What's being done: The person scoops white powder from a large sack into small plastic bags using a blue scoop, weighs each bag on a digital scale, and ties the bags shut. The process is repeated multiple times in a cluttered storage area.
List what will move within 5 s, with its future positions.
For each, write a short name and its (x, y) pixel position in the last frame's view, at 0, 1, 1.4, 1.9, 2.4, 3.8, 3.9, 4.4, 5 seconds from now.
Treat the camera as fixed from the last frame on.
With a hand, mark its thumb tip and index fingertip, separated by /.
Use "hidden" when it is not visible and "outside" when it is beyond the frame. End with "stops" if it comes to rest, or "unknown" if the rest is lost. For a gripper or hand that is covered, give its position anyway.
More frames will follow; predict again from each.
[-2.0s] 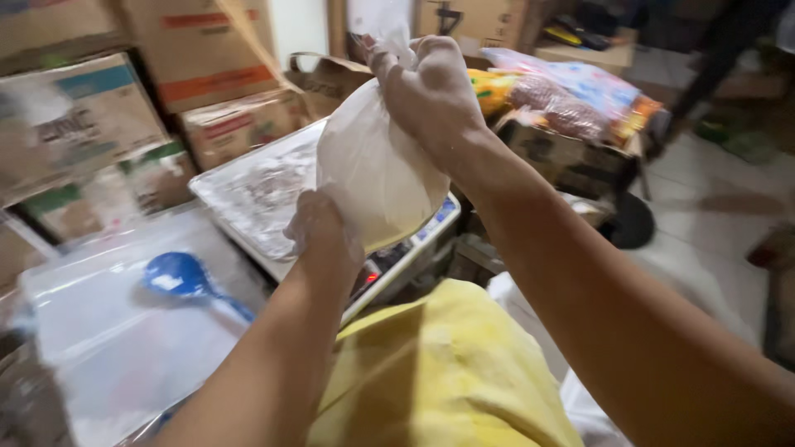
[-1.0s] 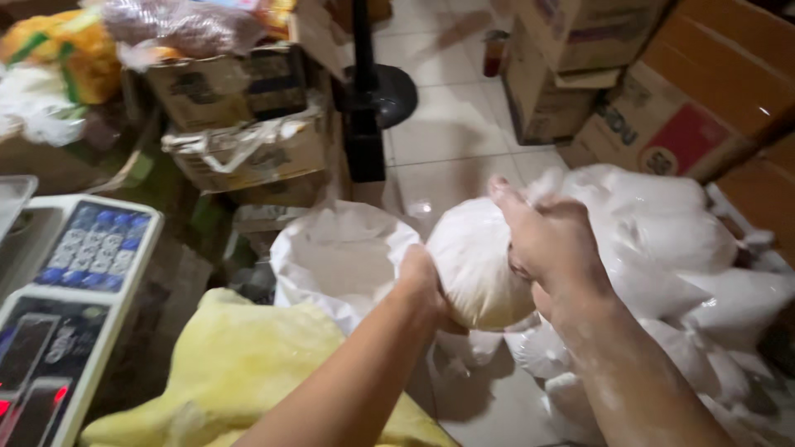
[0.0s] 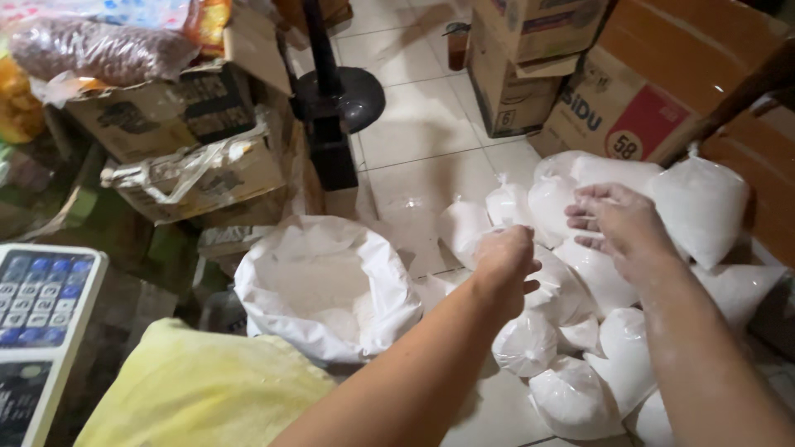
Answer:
left hand: (530, 230)/(533, 235) (270, 323)/(252, 264) outside/(18, 430) outside outside outside outside outside outside
right hand: (585, 199)/(580, 195) (305, 270)/(301, 268) outside/(96, 444) outside outside outside outside outside outside

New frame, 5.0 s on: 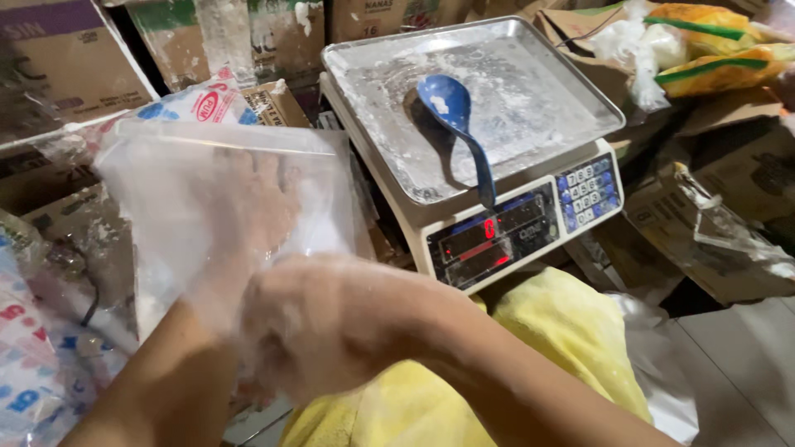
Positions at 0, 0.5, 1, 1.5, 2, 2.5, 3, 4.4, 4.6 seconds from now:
clear plastic bag: (236, 236) (221, 326) (393, 183) (484, 207) (426, 105) (355, 191) (354, 191) (393, 203) (363, 199)
left hand: (290, 172)/(267, 146) (288, 189)/(269, 150) (268, 171)/(302, 187) (400, 256)/(423, 296) (250, 225)/(258, 222) (392, 223)/(377, 224) (416, 253)/(408, 239) (347, 225)/(342, 178) (282, 232)/(283, 197)
right hand: (280, 366)/(258, 375) (330, 284)/(319, 292) (519, 149)/(516, 143) (680, 63)/(614, 54) (574, 56)/(589, 31) (382, 235)/(378, 226) (407, 293)/(394, 270) (435, 260)/(410, 247) (479, 240)/(423, 244)

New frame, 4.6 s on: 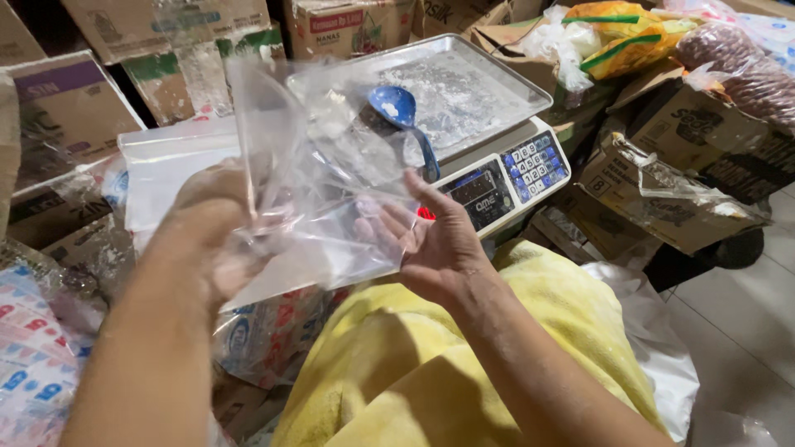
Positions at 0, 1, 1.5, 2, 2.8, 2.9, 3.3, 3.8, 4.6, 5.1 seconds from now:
clear plastic bag: (323, 174) (340, 189) (371, 195) (391, 226) (460, 180) (449, 174) (389, 191) (406, 208) (564, 214) (593, 187)
left hand: (251, 194)/(251, 171) (285, 149)/(259, 126) (368, 185)/(361, 185) (365, 183)/(382, 201) (413, 167)/(407, 192) (418, 188)/(397, 195) (331, 164)/(330, 154) (362, 206)/(384, 176) (520, 196)/(537, 159) (549, 170)/(556, 134)
right hand: (413, 179)/(379, 203) (403, 200)/(401, 204) (373, 226)/(384, 242) (441, 205)/(430, 197) (600, 99)/(535, 84) (596, 97)/(536, 79) (431, 190)/(427, 178) (460, 240)/(443, 150) (645, 220)/(627, 212) (582, 288)/(584, 293)

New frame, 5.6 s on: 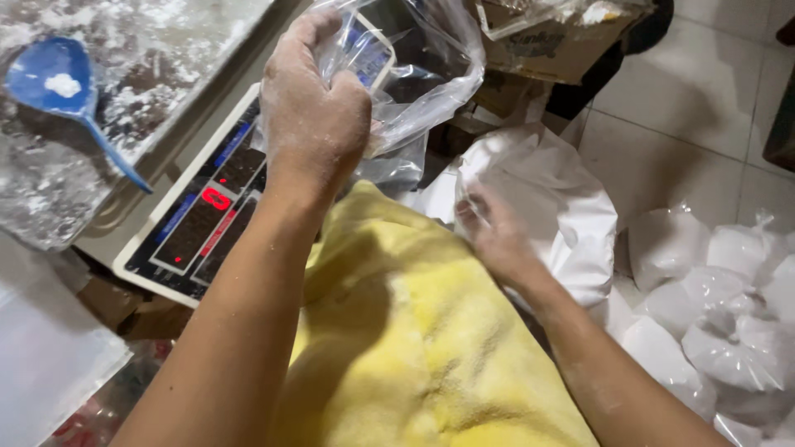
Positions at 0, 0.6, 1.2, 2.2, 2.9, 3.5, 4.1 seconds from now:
clear plastic bag: (410, 87) (416, 146) (427, 173) (420, 162) (412, 166) (406, 170) (407, 157)
large white powder sack: (528, 211) (528, 211) (539, 207) (562, 212) (557, 218) (564, 208) (552, 209)
left hand: (336, 80)/(332, 20) (483, 164)/(469, 116) (497, 178)/(452, 162) (477, 151)/(468, 148) (473, 176)/(455, 160) (510, 163)/(473, 146) (486, 146)/(488, 140)
right hand: (460, 217)/(457, 201) (512, 229)/(509, 223) (563, 258)/(608, 254) (643, 248)/(684, 238) (464, 271)/(454, 278) (495, 238)/(491, 224) (502, 232)/(506, 219)

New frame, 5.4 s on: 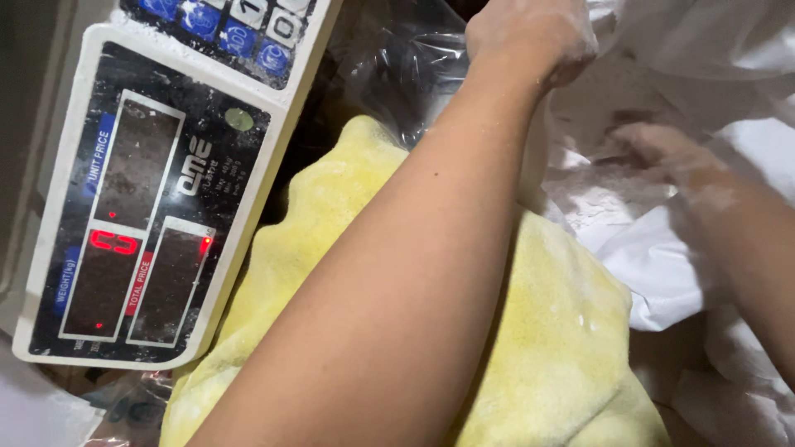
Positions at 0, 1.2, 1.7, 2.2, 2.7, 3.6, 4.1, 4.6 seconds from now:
clear plastic bag: (410, 75) (410, 76) (413, 69) (517, 36) (563, 102) (673, 185) (715, 239) (687, 153)
large white powder sack: (658, 149) (654, 138) (686, 163) (657, 178) stops
translucent white powder scoop: hidden hidden (571, 188) (610, 168) (754, 120) outside hidden hidden
left hand: (553, 52)/(556, 44) (548, 47)/(556, 25) (546, 52)/(537, 13) (473, 61)/(463, 11) (552, 119)/(536, 105) outside outside outside
right hand: (615, 145)/(605, 145) (561, 175)/(556, 161) (575, 179)/(572, 180) (663, 176)/(668, 168) outside outside unknown

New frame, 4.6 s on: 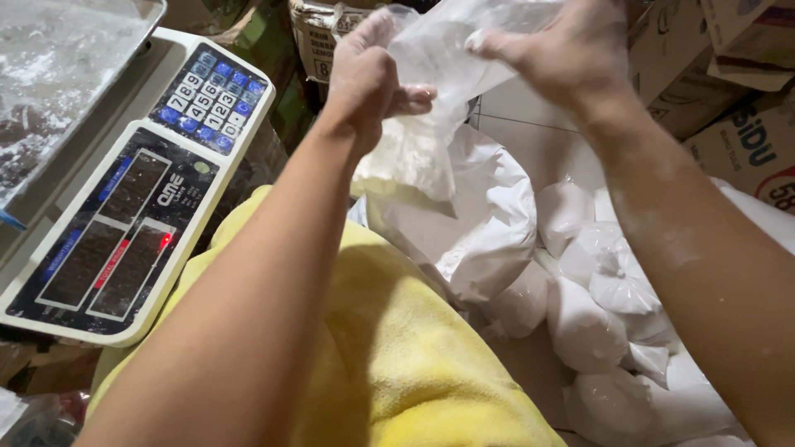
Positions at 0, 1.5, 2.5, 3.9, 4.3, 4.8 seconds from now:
clear plastic bag: (407, 143) (318, 133) (317, 120) (323, 135) stops
translucent white powder scoop: (472, 43) (449, 208) hidden hidden (438, 251) (424, 249)
left hand: (386, 82)/(396, 7) (278, 60)/(289, 70) (275, 55)/(286, 66) (287, 74)/(295, 85) (280, 72)/(292, 82) (280, 72)/(292, 86)
right hand: (483, 38)/(517, 4) (429, 233)/(470, 205) (440, 218)/(465, 192) (447, 218)/(457, 196) (431, 241)/(436, 223) (430, 235)/(429, 230)

